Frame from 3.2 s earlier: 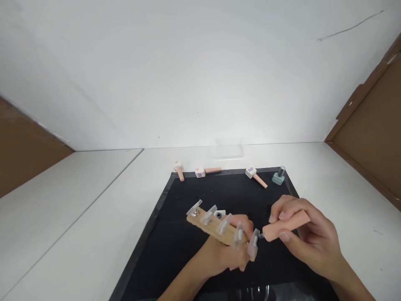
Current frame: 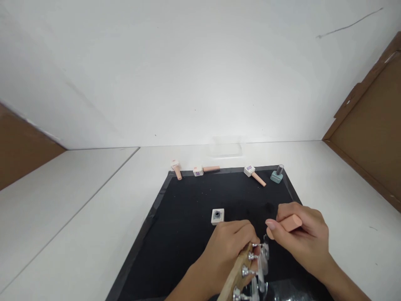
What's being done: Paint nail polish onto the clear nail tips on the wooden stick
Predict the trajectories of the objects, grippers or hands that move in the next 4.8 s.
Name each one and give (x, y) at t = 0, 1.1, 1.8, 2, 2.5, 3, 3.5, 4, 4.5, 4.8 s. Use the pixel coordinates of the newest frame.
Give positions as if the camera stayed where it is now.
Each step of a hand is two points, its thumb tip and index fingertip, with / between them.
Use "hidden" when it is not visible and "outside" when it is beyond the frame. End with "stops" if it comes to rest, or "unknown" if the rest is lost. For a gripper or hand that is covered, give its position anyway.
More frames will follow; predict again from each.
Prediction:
wooden stick with clear nail tips: (238, 273) (236, 266) (232, 264) (233, 265) (230, 266) (229, 264) (225, 272) (231, 272) (233, 271) (239, 266)
left hand: (253, 253)/(255, 256) (254, 241)/(252, 251) (258, 238)/(254, 249) (258, 239)/(253, 250) (255, 237)/(250, 250) (252, 238)/(249, 249) (254, 243)/(252, 254) (257, 251)/(251, 256) (252, 250)/(253, 255) (252, 246)/(252, 253)
right hand: (269, 214)/(286, 237) (268, 218)/(291, 245) (269, 219)/(287, 244) (267, 218)/(286, 243) (268, 219)/(288, 245) (267, 219)/(287, 245) (270, 214)/(286, 239) (271, 212)/(283, 234) (271, 213)/(285, 238) (267, 221)/(293, 247)

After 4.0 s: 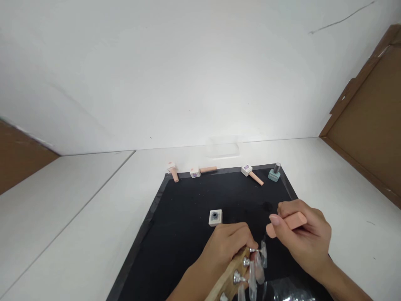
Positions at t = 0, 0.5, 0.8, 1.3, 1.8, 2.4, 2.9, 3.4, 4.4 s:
wooden stick with clear nail tips: (232, 274) (235, 274) (241, 268) (239, 273) (236, 274) (235, 266) (214, 243) (218, 232) (217, 229)
peach nail polish brush cap: (286, 224) (285, 226) (286, 231) (285, 223) (284, 222) (284, 230) (297, 203) (285, 233) (294, 239)
left hand: (258, 251)/(253, 256) (253, 251)/(254, 256) (253, 246)/(254, 254) (252, 247)/(255, 255) (250, 256)/(253, 257) (256, 241)/(253, 250) (259, 238)/(243, 245) (248, 255)/(235, 244) (243, 264)/(232, 243)
right hand: (271, 211)/(285, 232) (272, 212)/(287, 236) (268, 220)/(295, 246) (270, 210)/(287, 234) (270, 209)/(286, 231) (266, 218)/(294, 244) (291, 193)/(289, 205) (285, 236)/(273, 237) (287, 247)/(277, 244)

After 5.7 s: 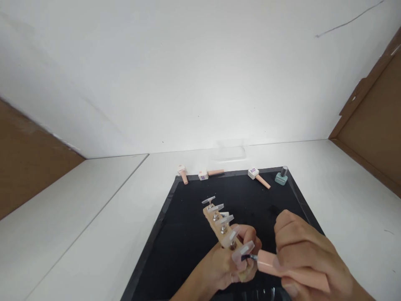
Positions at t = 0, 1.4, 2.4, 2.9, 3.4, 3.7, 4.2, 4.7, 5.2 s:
wooden stick with clear nail tips: (225, 237) (226, 239) (227, 247) (224, 251) (225, 254) (231, 252) (228, 258) (231, 255) (230, 258)
peach nail polish brush cap: (292, 272) (288, 273) (295, 271) (302, 265) (305, 266) (297, 282) (306, 266) (299, 270) (306, 270)
left hand: (248, 273)/(239, 253) (250, 267)/(238, 257) (247, 292)/(237, 268) (249, 280)/(236, 282) (248, 292)/(237, 283) outside/(246, 280) outside/(245, 288) outside/(247, 283) outside/(248, 288)
right hand: (287, 278)/(271, 274) (288, 288)/(273, 276) (293, 276)/(280, 275) (298, 264)/(292, 274) (304, 272)/(293, 278) (299, 299)/(288, 293) (302, 267)/(300, 280) (291, 265)/(298, 278) (304, 274)/(300, 284)

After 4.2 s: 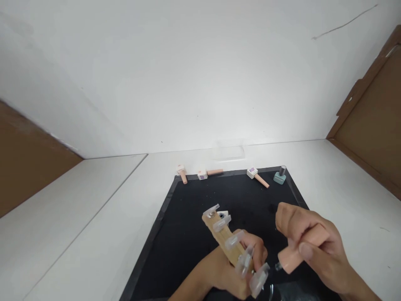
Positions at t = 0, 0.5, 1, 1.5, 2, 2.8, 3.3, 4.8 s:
wooden stick with clear nail tips: (230, 247) (233, 245) (232, 248) (235, 252) (239, 250) (240, 253) (233, 254) (224, 240)
peach nail polish brush cap: (303, 248) (296, 251) (302, 251) (298, 248) (294, 257) (289, 255) (297, 241) (274, 207)
left hand: outside/(246, 275) (271, 295)/(248, 271) outside/(249, 275) (271, 300)/(255, 282) (275, 297)/(267, 271) outside/(264, 275) outside/(256, 284) (268, 244)/(253, 227)
right hand: (299, 247)/(297, 262) (289, 246)/(295, 260) (300, 253)/(297, 265) (286, 236)/(302, 262) (273, 252)/(295, 269) (275, 253)/(292, 266) (282, 235)/(299, 254) (267, 232)/(259, 215)

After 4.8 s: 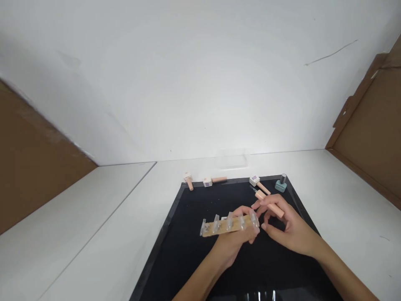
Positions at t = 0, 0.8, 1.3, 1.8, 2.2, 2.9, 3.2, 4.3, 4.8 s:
wooden stick with clear nail tips: (230, 227) (233, 221) (280, 230) (268, 248) (255, 248) (253, 243) stops
peach nail polish brush cap: (269, 203) (268, 200) (320, 219) (304, 235) (284, 231) (276, 207) (274, 211) (277, 214) (275, 217)
white square nail polish bottle: (224, 218) (224, 218) (224, 218) (224, 218) (227, 224) (234, 206) (236, 210) (238, 214) (240, 214)
left hand: (264, 229)/(253, 220) (257, 224)/(251, 204) (251, 218)/(245, 204) (222, 210)/(225, 195) (221, 238)/(226, 221) (234, 212)/(234, 209) (239, 215)/(237, 212) (244, 217)/(242, 215) (246, 216)/(241, 216)
right hand: (264, 223)/(257, 208) (258, 219)/(265, 203) (312, 233)/(317, 221) (295, 254)/(298, 242) (286, 253)/(279, 242) (273, 202)/(270, 205) (273, 209)/(269, 211) (277, 212)/(271, 212) (271, 216)/(269, 219)

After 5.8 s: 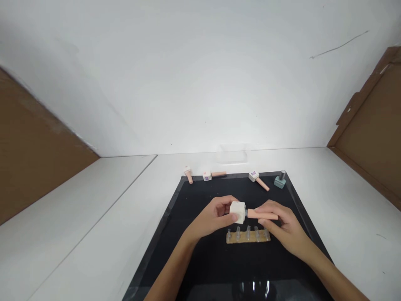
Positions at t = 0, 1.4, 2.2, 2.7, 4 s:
peach nail polish brush cap: (262, 215) (276, 206) (281, 212) (280, 216) (283, 199)
white square nail polish bottle: (237, 212) (232, 201) (231, 204) (228, 199) (227, 199)
left hand: (242, 215)/(240, 212) (236, 201)/(236, 199) (233, 207)/(231, 205) (227, 200)/(230, 194) (223, 247)/(229, 232)
right hand: (259, 217)/(252, 215) (271, 203)/(264, 205) (287, 213)/(279, 212) (287, 217)/(282, 217) (283, 202)/(285, 201)

